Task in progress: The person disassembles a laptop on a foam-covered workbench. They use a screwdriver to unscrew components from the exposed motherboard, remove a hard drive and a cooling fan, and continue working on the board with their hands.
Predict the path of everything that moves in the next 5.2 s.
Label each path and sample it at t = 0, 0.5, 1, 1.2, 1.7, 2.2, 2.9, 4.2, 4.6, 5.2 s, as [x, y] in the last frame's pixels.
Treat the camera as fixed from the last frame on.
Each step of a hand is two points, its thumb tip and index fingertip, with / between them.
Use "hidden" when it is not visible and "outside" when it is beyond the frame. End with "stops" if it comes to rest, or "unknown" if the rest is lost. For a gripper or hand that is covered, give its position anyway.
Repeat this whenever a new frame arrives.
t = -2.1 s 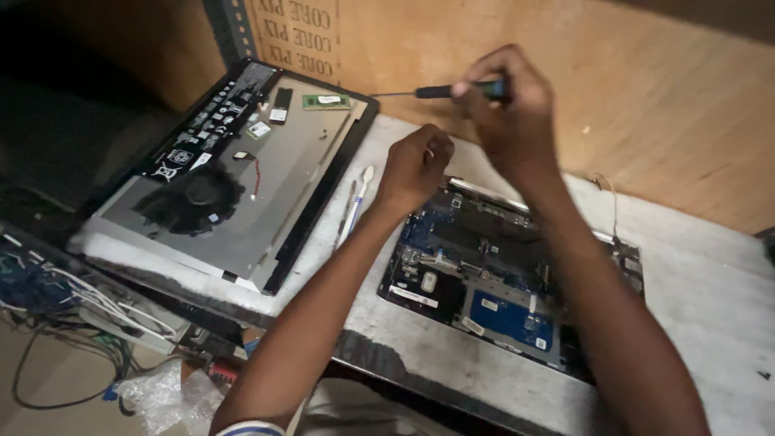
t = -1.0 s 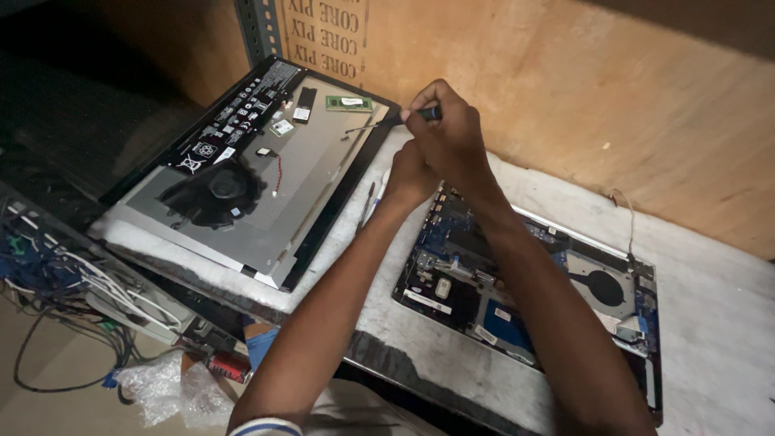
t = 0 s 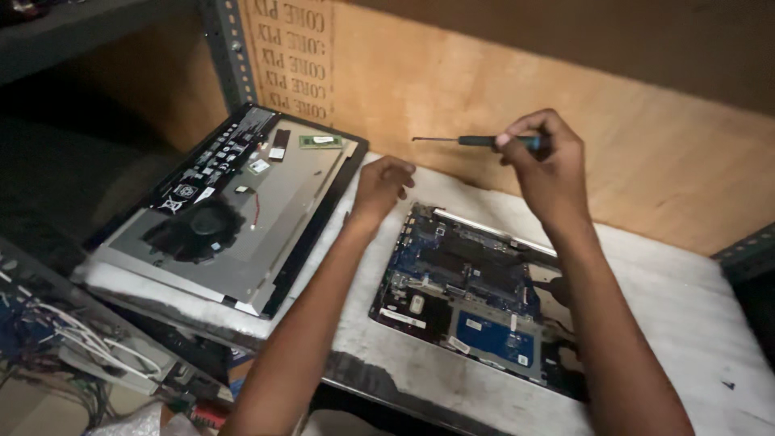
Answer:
black precision screwdriver: [478, 142] [483, 158] [475, 162] [476, 161] [479, 155] [476, 155] [470, 161] [546, 223] [514, 224] [513, 223]
left hand: [413, 167]/[419, 164] [402, 155]/[416, 159] [403, 164]/[414, 162] [407, 166]/[413, 160] [394, 157]/[394, 146] [400, 159]/[404, 151] [401, 160]/[404, 157] [440, 252]/[459, 252] [437, 263]/[461, 253] [439, 267]/[467, 254]
right hand: [499, 138]/[511, 133] [505, 157]/[513, 151] [492, 160]/[503, 155] [494, 160]/[503, 155] [497, 153]/[510, 147] [494, 154]/[506, 148] [490, 164]/[500, 157] [559, 212]/[565, 204] [521, 213]/[534, 204] [521, 212]/[534, 205]

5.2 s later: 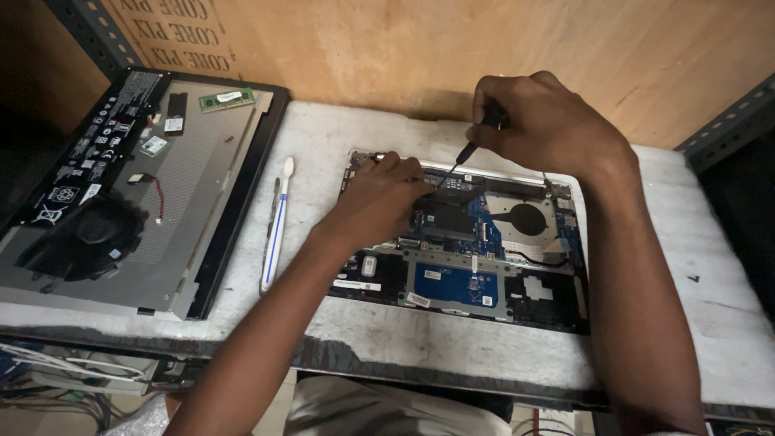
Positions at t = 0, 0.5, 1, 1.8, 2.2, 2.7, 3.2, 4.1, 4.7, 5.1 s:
black precision screwdriver: [467, 151] [466, 152] [465, 152] [450, 154] [456, 149] stops
right hand: [474, 138]/[488, 127] [471, 137]/[483, 126] [467, 138]/[481, 126] [446, 157]/[454, 140] [460, 155]/[461, 133] [462, 150]/[455, 127] [456, 143]/[461, 127] [449, 140]/[464, 117] [445, 131]/[467, 121] [448, 131]/[473, 114]

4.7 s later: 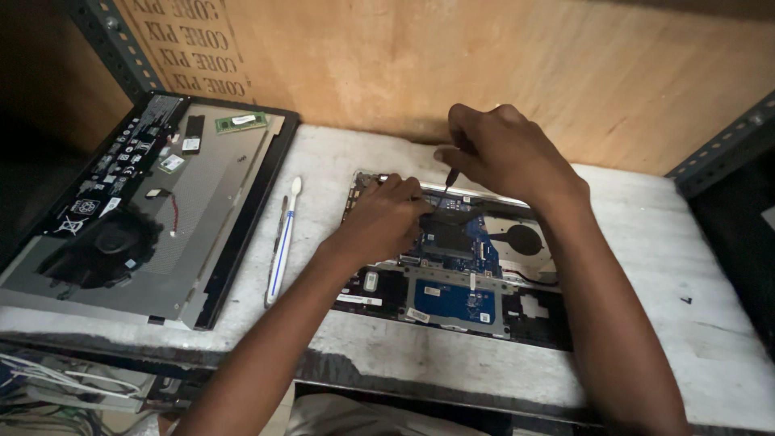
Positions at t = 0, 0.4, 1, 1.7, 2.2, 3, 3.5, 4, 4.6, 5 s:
black precision screwdriver: [454, 174] [457, 171] [457, 166] [455, 172] [453, 173] [455, 164] [454, 172] [451, 178] [475, 144] [461, 162]
left hand: [411, 230]/[426, 212] [412, 232]/[425, 213] [410, 230]/[425, 211] [413, 230]/[427, 214] [412, 231]/[428, 213] [412, 223]/[426, 211] [417, 221]/[417, 215] [389, 162]/[395, 138] [392, 165]/[396, 143] [383, 166]/[389, 144]
right hand: [446, 156]/[466, 146] [448, 155]/[472, 140] [449, 165]/[468, 140] [455, 155]/[472, 142] [453, 159]/[468, 138] [451, 168]/[453, 140] [454, 168]/[463, 145] [446, 165]/[463, 144] [491, 136]/[504, 116] [482, 167]/[490, 154]

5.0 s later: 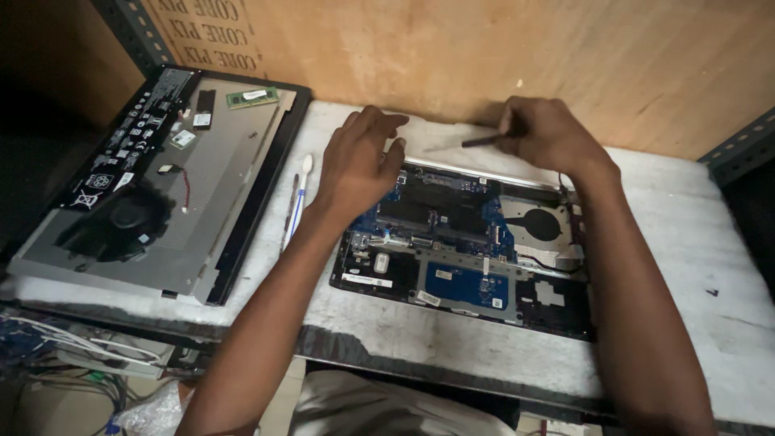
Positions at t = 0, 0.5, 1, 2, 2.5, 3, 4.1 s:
black precision screwdriver: [478, 142] [474, 162] [489, 166] stops
black laptop cooling fan: [119, 223] [119, 223] [132, 200] [100, 210] [417, 149] [486, 85] [549, 214]
left hand: [397, 145]/[403, 122] [422, 152]/[429, 128] [164, 219]/[107, 171] [133, 251]/[56, 151] [419, 205]/[406, 101] [383, 79]/[382, 39] [478, 184]/[477, 181]
right hand: [500, 148]/[509, 135] [497, 172]/[501, 160] [514, 133]/[515, 124] [548, 88]/[550, 82] [475, 152]/[460, 126] [530, 85]/[532, 74] [539, 251]/[536, 199]

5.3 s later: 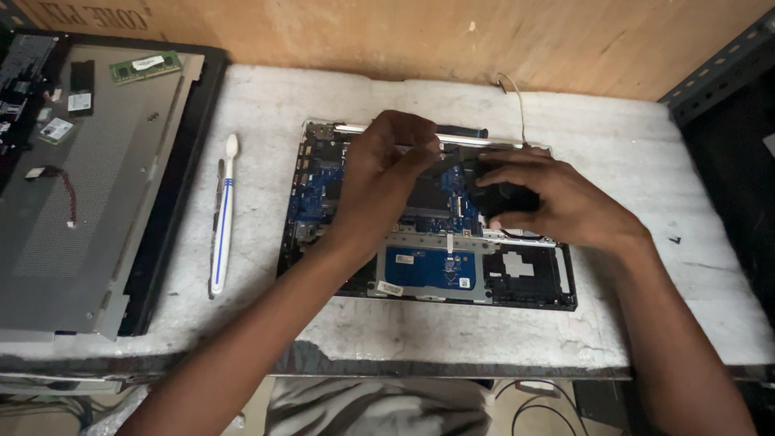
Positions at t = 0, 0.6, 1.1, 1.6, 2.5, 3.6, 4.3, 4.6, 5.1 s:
left hand: [432, 150]/[432, 139] [431, 152]/[430, 145] [433, 158]/[433, 151] [440, 168]/[440, 163] [445, 169]/[443, 161] [433, 184]/[432, 168] [415, 214]/[440, 186] [444, 235]/[478, 199] [467, 260]/[478, 213]
right hand: [495, 232]/[478, 186] [494, 230]/[479, 191] [498, 227]/[477, 190] [494, 230]/[481, 188] [497, 234]/[482, 187] [497, 231]/[481, 185] [500, 226]/[482, 189] [567, 177]/[539, 163] [563, 192]/[534, 176]

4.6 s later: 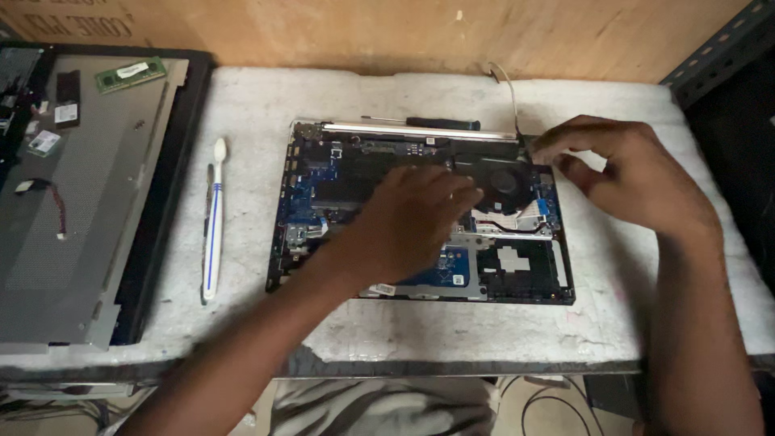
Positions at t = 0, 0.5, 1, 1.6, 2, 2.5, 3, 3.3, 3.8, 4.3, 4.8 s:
left hand: [442, 230]/[476, 193] [466, 255]/[476, 206] [466, 256]/[476, 206] [469, 257]/[477, 205] [468, 255]/[477, 205] [467, 255]/[477, 207] [466, 255]/[475, 206] [465, 256]/[473, 205] [467, 255]/[475, 204] [465, 255]/[480, 219] [466, 255]/[476, 212]
right hand: [567, 166]/[537, 153] [563, 181]/[533, 167] [539, 235]/[537, 212] [537, 219]/[536, 206] [545, 232]/[541, 227] [541, 239]/[534, 230] [541, 210]/[528, 186] [519, 218]/[501, 193] [526, 226]/[536, 226] [525, 230]/[525, 220] [542, 236]/[540, 232]

